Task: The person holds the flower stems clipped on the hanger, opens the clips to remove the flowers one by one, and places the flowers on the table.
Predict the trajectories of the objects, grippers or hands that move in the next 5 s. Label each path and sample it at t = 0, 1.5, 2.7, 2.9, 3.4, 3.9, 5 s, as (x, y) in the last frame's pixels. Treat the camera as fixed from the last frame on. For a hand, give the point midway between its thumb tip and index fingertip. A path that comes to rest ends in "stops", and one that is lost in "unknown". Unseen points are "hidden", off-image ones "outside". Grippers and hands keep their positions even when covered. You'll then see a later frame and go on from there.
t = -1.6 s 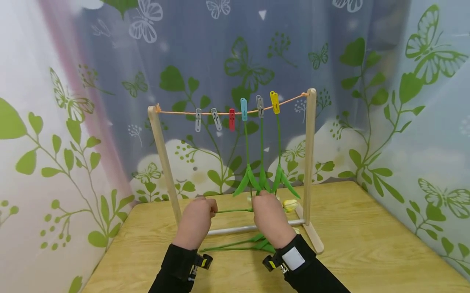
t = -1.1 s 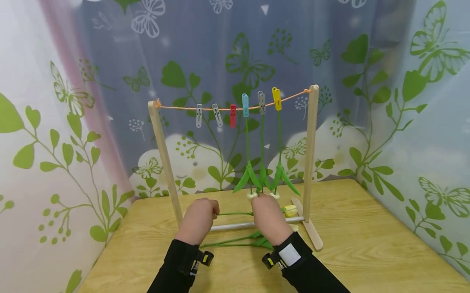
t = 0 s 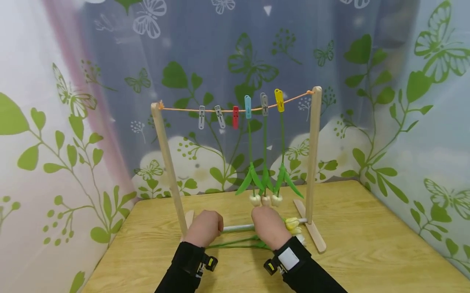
yellow tulip: (254, 226) (254, 235) (253, 238) (253, 238) (253, 239) stops
right hand: (257, 218) (256, 223) (255, 224) (256, 224) (255, 225) (255, 225) (247, 232)

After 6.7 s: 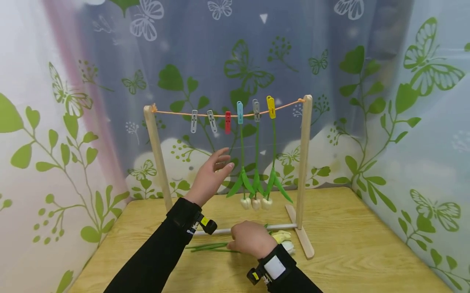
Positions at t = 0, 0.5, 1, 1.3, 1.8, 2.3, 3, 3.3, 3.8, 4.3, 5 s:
light blue clothespin: (240, 112) (240, 112) (240, 112) (240, 112) (240, 112) (240, 112) (240, 112) (240, 112) (240, 112) (240, 112) (241, 123)
left hand: (231, 157) (234, 143) (239, 136) (241, 133) (245, 131) (244, 131) (244, 132) (244, 133) (243, 134) (246, 136) (245, 139)
right hand: (232, 243) (231, 245) (231, 246) (230, 247) (229, 248) (231, 246) (254, 204) (262, 173) (255, 126) (243, 107) (239, 120)

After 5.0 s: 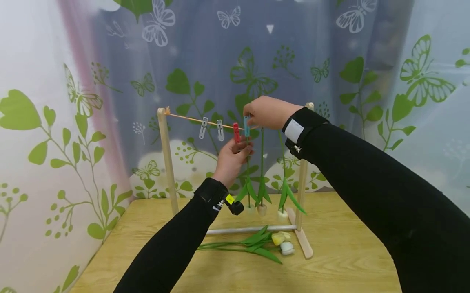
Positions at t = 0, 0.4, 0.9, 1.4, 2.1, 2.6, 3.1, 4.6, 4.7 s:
cream white tulip: (248, 173) (246, 176) (245, 176) (245, 178) (242, 183) stops
left hand: (250, 142) (249, 144) (249, 146) (250, 149) (247, 155) (246, 157) (242, 156) (247, 151) (245, 151)
right hand: (245, 124) (244, 126) (244, 128) (247, 128) (246, 128) (245, 120) (253, 142) (238, 192) (240, 194)

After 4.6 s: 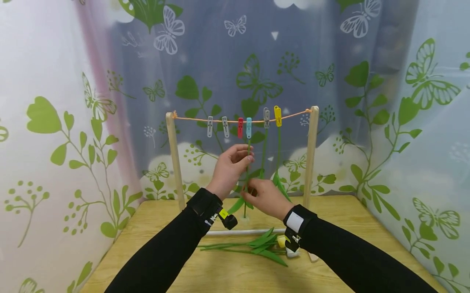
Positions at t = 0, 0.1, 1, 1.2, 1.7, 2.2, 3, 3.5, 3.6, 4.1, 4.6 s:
cream white tulip: (246, 186) (246, 186) (248, 187) (250, 187) (256, 181) (260, 178) (258, 184) (256, 189) (255, 189) (255, 192) (254, 195)
left hand: (252, 153) (250, 153) (238, 155) (235, 156) (228, 161) (225, 168) (223, 186) (225, 187) (225, 188) (225, 190) (226, 195)
right hand: (244, 193) (245, 195) (247, 195) (249, 193) (257, 186) (262, 181) (261, 185) (257, 188) (257, 189) (257, 191) (256, 195)

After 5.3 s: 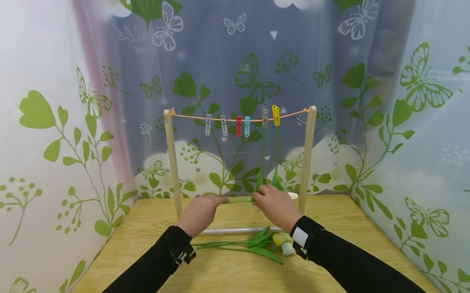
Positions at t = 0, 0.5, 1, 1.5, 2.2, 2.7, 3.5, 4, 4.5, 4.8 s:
cream white tulip: (251, 200) (251, 207) (249, 212) (248, 219) (248, 229) (247, 235) (247, 240) stops
left hand: (223, 199) (223, 206) (221, 212) (221, 218) (221, 226) (222, 232) (222, 238) (224, 240) (229, 226) (232, 217)
right hand: (253, 199) (253, 206) (251, 211) (250, 219) (250, 227) (249, 233) (249, 236) (249, 236) (245, 230) (246, 230)

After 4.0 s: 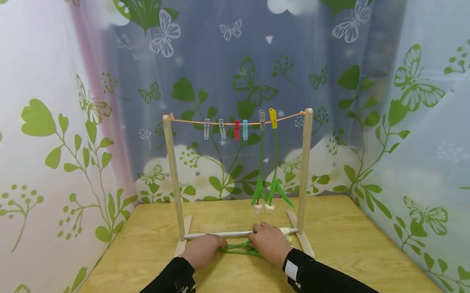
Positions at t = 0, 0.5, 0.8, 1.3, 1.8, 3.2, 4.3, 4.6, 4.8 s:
left hand: (224, 243) (229, 229) (232, 220) (243, 197) (247, 174) (261, 139) (265, 136) (265, 139) (265, 140)
right hand: (249, 238) (245, 233) (246, 232) (250, 231) (254, 232) (254, 232) (254, 230) (262, 213) (267, 196)

